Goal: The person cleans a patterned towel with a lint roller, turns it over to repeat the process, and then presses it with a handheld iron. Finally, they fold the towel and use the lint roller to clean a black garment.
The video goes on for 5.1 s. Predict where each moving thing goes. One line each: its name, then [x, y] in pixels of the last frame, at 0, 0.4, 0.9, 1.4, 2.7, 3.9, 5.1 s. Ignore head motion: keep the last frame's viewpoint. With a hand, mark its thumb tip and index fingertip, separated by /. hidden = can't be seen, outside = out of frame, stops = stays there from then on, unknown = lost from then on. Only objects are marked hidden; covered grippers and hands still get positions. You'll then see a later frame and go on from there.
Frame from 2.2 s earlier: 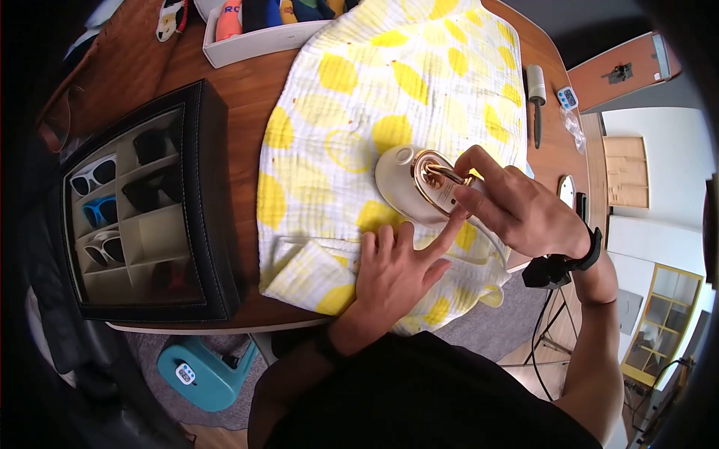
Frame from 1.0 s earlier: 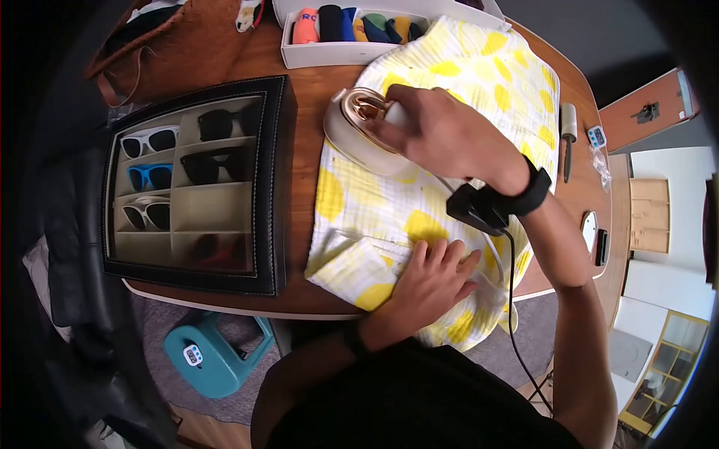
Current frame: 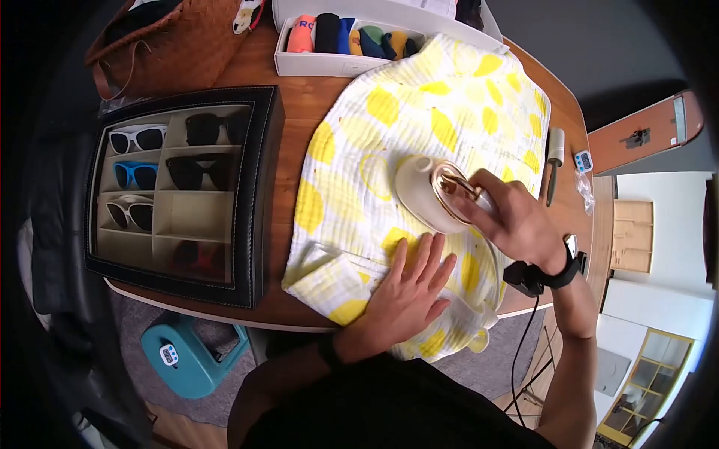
cream handheld iron: [438, 195] [390, 120] [379, 114] [512, 157] [516, 66] [542, 85] [541, 95]
lemon-patterned towel: [416, 185] [416, 193] [435, 199] [434, 181] [441, 169] [454, 172] [444, 169]
right hand: [461, 204]/[471, 192] [401, 105]/[419, 110] [412, 145]/[425, 124] [527, 154]/[534, 164] [525, 50]/[529, 64] [552, 66]/[556, 87] [552, 82]/[549, 91]

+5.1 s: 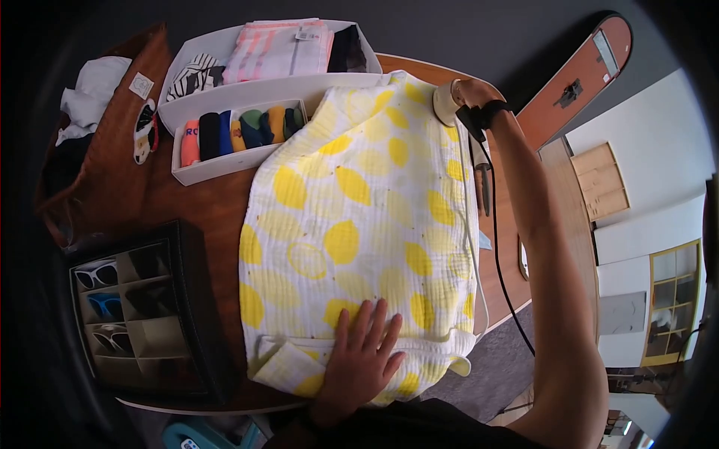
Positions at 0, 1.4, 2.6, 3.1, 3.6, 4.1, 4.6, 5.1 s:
cream handheld iron: [449, 102] [450, 72] [465, 144] [465, 116] [469, 108] [470, 102] [472, 92] [493, 177]
right hand: [456, 85]/[457, 94] [453, 63]/[462, 71] [473, 123]/[483, 136] [475, 109]/[477, 108] [478, 97]/[480, 100] [480, 93]/[482, 94] [478, 81]/[486, 89] [519, 162]/[516, 174]

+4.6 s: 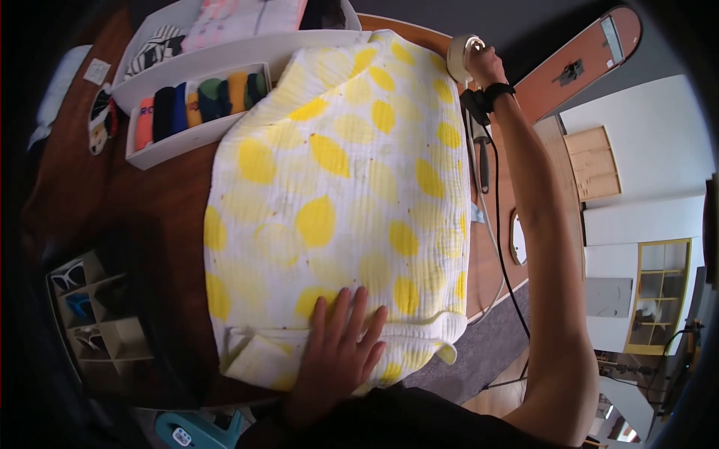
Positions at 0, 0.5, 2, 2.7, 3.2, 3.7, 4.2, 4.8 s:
cream handheld iron: [466, 58] [489, 153] [466, 108] [476, 95] [468, 299] [476, 239] [483, 198] [486, 176]
lemon-patterned towel: [339, 208] [334, 225] [335, 224] [338, 232] [334, 238] [339, 234] stops
right hand: [474, 47]/[483, 56] [521, 138]/[516, 151] [479, 97]/[484, 99] [493, 78]/[495, 92] [495, 299]/[500, 304] [495, 231]/[505, 236] [504, 182]/[508, 195] [506, 167]/[511, 173]

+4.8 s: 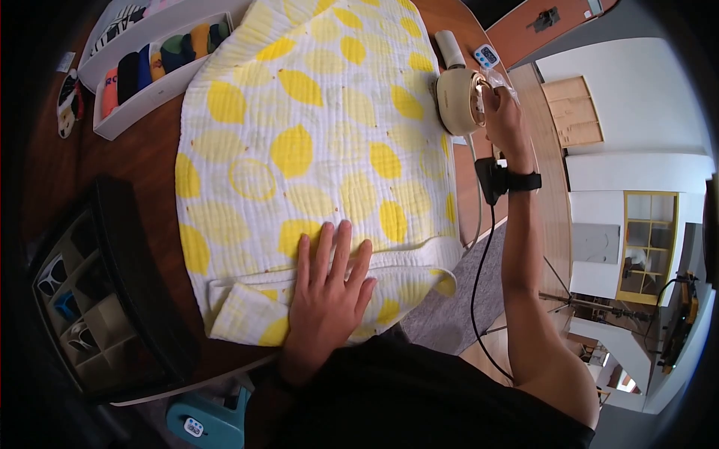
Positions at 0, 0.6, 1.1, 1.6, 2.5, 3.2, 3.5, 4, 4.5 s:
cream handheld iron: [463, 101] [456, 251] [446, 178] [445, 246] [345, 253] [311, 268] [263, 272] [231, 263] [221, 264]
lemon-patterned towel: [318, 163] [319, 170] [311, 174] [312, 181] [301, 186] [298, 183] [302, 183] [282, 198] [295, 197]
left hand: [373, 282]/[366, 245] [372, 282]/[366, 246] [374, 285]/[371, 254] [403, 307]/[407, 288] [396, 315]/[392, 307] [401, 317]/[397, 305] [401, 315]/[397, 306] [313, 326]/[301, 323] [267, 328]/[259, 313]
right hand: [483, 90]/[489, 98] [482, 258]/[489, 258] [467, 175]/[477, 179] [477, 266]/[476, 246] [362, 273]/[361, 253] [323, 295]/[329, 273] [268, 293]/[274, 270] [235, 283]/[244, 258] [243, 285]/[244, 250]

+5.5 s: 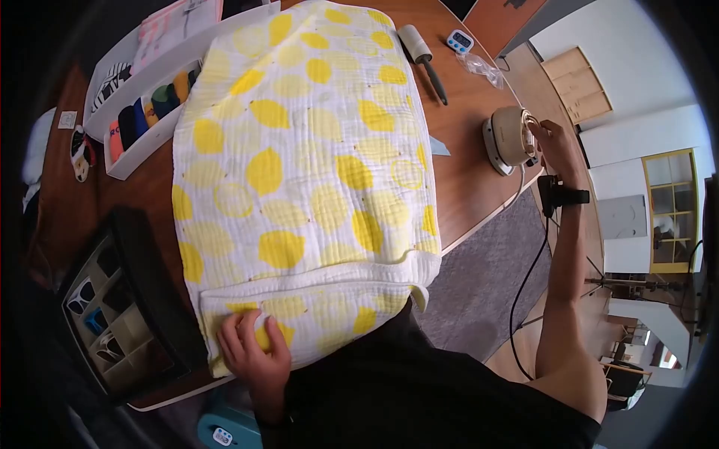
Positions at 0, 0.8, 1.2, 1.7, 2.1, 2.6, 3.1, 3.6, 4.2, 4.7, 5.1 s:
lemon-patterned towel: [306, 185] [304, 185] [305, 220] [317, 239] [315, 232] [321, 229] [327, 239] [308, 200] [312, 233] [323, 237] [318, 226]
left hand: [267, 322]/[256, 314] [271, 327]/[255, 317] [313, 365]/[285, 327] [288, 358]/[281, 338] [292, 352]/[283, 331] [287, 351]/[276, 327] [265, 352]/[258, 334] [272, 350]/[254, 350] [257, 347]/[240, 352] [233, 381]/[224, 366] [230, 329]/[227, 325]
right hand: [532, 124]/[534, 134] [520, 124]/[532, 120] [389, 329]/[376, 319] [365, 327]/[352, 316] [437, 304]/[424, 278] [441, 291]/[442, 285] [486, 220]/[478, 212] [412, 184]/[407, 184] [432, 210]/[423, 199] [456, 189]/[451, 184] [440, 198]/[435, 180]

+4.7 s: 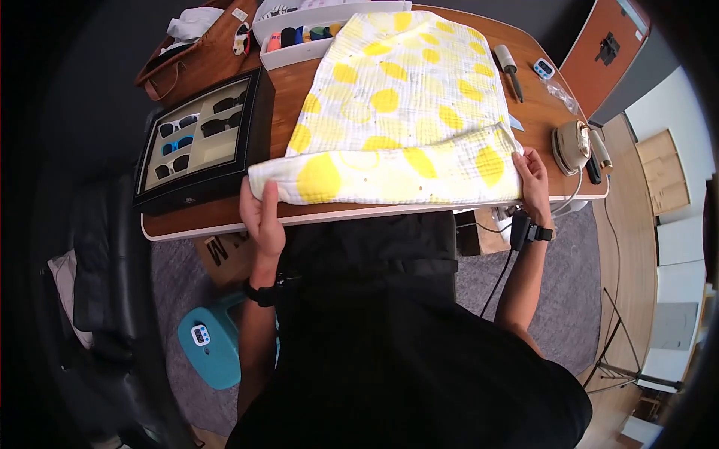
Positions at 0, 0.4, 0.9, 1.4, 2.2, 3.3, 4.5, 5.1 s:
lemon-patterned towel: [404, 114] [403, 118] [405, 117] [406, 115] [400, 113] [386, 114] [400, 109] [407, 108]
left hand: [275, 182]/[277, 170] [302, 152]/[299, 159] [295, 160]/[298, 158] [289, 155]/[289, 151] [283, 158]/[288, 146] [342, 167]/[332, 139] [334, 172]/[313, 140] [335, 177]/[314, 145]
right hand: [517, 152]/[514, 151] [503, 153]/[502, 145] [516, 144]/[514, 139] [520, 147]/[518, 141] [519, 150]/[515, 139] [498, 144]/[510, 134] [476, 165]/[491, 141] [375, 85]/[381, 66]

